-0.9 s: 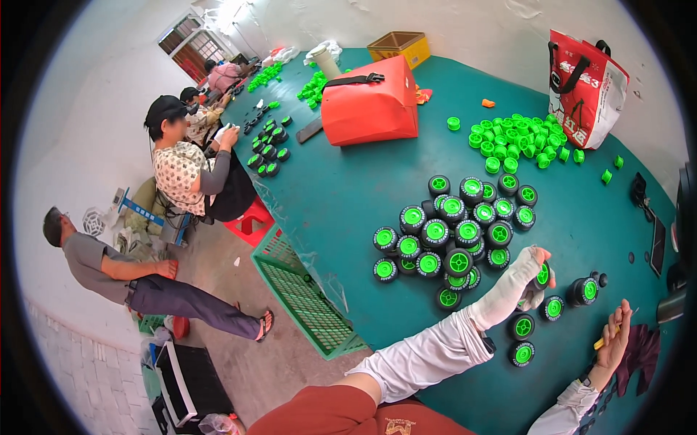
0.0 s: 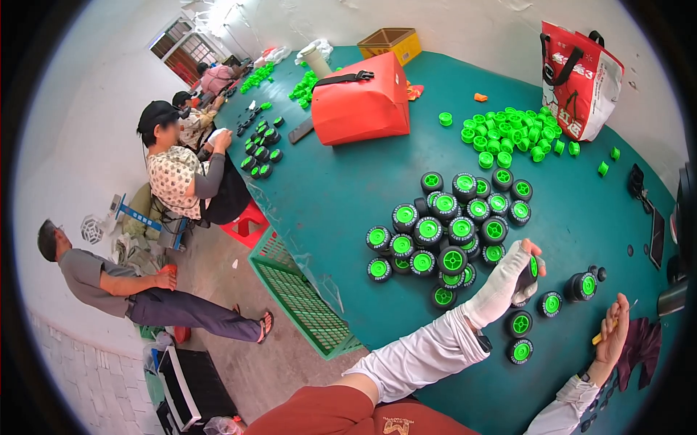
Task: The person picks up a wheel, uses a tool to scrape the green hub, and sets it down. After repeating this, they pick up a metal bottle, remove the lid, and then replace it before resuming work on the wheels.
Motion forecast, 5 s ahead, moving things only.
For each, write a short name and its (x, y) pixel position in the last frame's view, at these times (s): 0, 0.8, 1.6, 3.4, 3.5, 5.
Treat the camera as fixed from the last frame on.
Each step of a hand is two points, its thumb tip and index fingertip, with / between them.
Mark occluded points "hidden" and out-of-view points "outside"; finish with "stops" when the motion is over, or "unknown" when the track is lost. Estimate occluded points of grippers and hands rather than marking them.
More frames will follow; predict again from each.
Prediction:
black toy wheel with green hub: (530, 268) (523, 275) hidden (562, 262) stops
black toy wheel with green hub: (550, 303) (550, 303) (550, 303) (537, 259) (531, 256) (528, 277)
yellow-handled scraping tool: (604, 332) (598, 336) (603, 326) (592, 328) (589, 324) (602, 326)
left hand: (520, 238)/(539, 259) (518, 238)/(536, 261) (538, 316)/(558, 283) (525, 222)/(550, 241) (523, 222)/(547, 240) (517, 234)/(536, 263)
right hand: (624, 305)/(620, 294) (621, 305)/(614, 295) (619, 301)/(612, 293) (614, 294)/(608, 287) (612, 292)/(606, 286) (613, 301)/(607, 295)

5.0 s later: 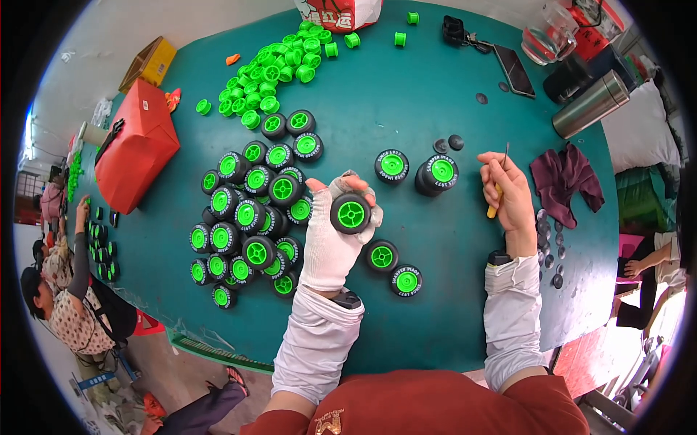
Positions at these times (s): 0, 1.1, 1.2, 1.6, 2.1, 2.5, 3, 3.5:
black toy wheel with green hub: (351, 213) (348, 201) (344, 198) (350, 204) (346, 205) (346, 200) (385, 231) (400, 224)
yellow-handled scraping tool: (498, 191) (497, 190) (496, 190) (496, 191) (492, 191) (485, 192) (464, 208) (432, 231)
left hand: (312, 176)/(356, 189) (310, 176)/(354, 179) (308, 177)/(350, 181) (312, 175)/(355, 190) (314, 176)/(355, 186) (315, 174)/(355, 180) (344, 183)/(394, 193) (364, 202)/(403, 186)
right hand: (493, 160)/(482, 158) (493, 159)/(481, 157) (492, 159)/(480, 157) (490, 159)/(479, 157) (487, 157)/(474, 155) (485, 157)/(469, 155) (388, 254)/(394, 200) (384, 247)/(403, 191)

